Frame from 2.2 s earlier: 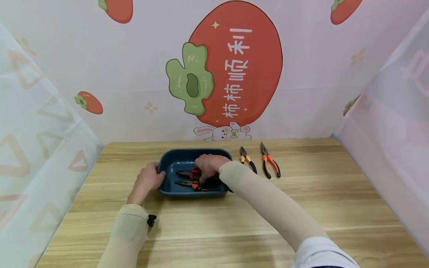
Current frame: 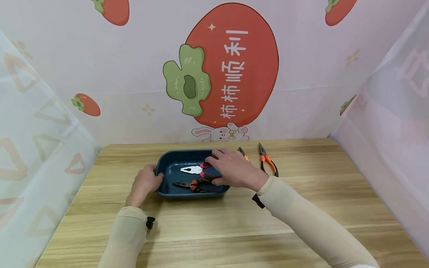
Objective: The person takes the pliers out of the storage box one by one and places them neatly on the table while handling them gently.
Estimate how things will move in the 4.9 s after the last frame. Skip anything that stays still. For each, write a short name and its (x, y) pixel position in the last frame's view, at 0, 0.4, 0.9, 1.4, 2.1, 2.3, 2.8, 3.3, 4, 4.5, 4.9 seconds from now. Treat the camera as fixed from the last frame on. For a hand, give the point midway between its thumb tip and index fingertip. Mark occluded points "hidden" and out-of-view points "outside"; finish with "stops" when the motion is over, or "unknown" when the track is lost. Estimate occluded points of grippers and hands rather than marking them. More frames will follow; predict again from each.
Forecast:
red and black combination pliers: (202, 170) (211, 169) (223, 167) (237, 165) (254, 160) (261, 159) (269, 157) (278, 157) (283, 156) (285, 154) (286, 154)
right hand: (205, 174) (214, 173) (227, 172) (238, 171) (257, 167) (262, 165) (273, 164) (280, 163) (285, 166) stops

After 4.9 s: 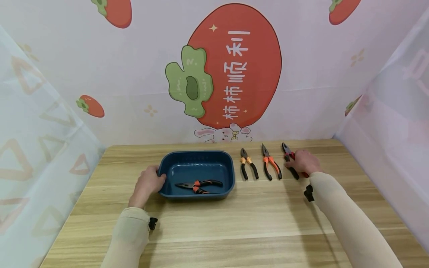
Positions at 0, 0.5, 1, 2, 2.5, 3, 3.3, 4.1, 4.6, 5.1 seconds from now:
right hand: (290, 165) (289, 166) (289, 165) (273, 156) (255, 156) (237, 158) (226, 160) (202, 165) (194, 167) (191, 174)

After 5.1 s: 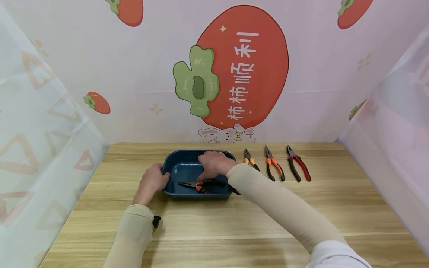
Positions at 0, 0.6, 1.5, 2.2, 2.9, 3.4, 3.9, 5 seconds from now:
black and orange needle-nose pliers: (199, 185) (200, 185) (200, 179) (200, 179) (201, 170) (209, 167) (221, 163) (252, 158)
right hand: (195, 173) (198, 186) (200, 183) (200, 180) (202, 174) (211, 173) (223, 170) (255, 165)

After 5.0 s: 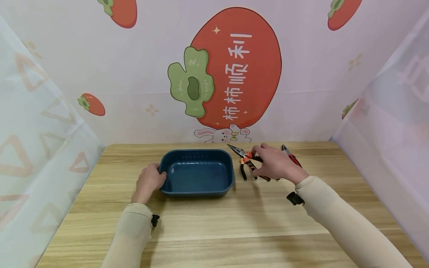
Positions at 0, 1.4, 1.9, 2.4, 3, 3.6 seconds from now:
black and orange needle-nose pliers: (247, 158) (287, 154) (299, 156) (312, 159) (314, 161) (312, 163)
right hand: (251, 165) (287, 161) (300, 162) (313, 164) (316, 169) (314, 172)

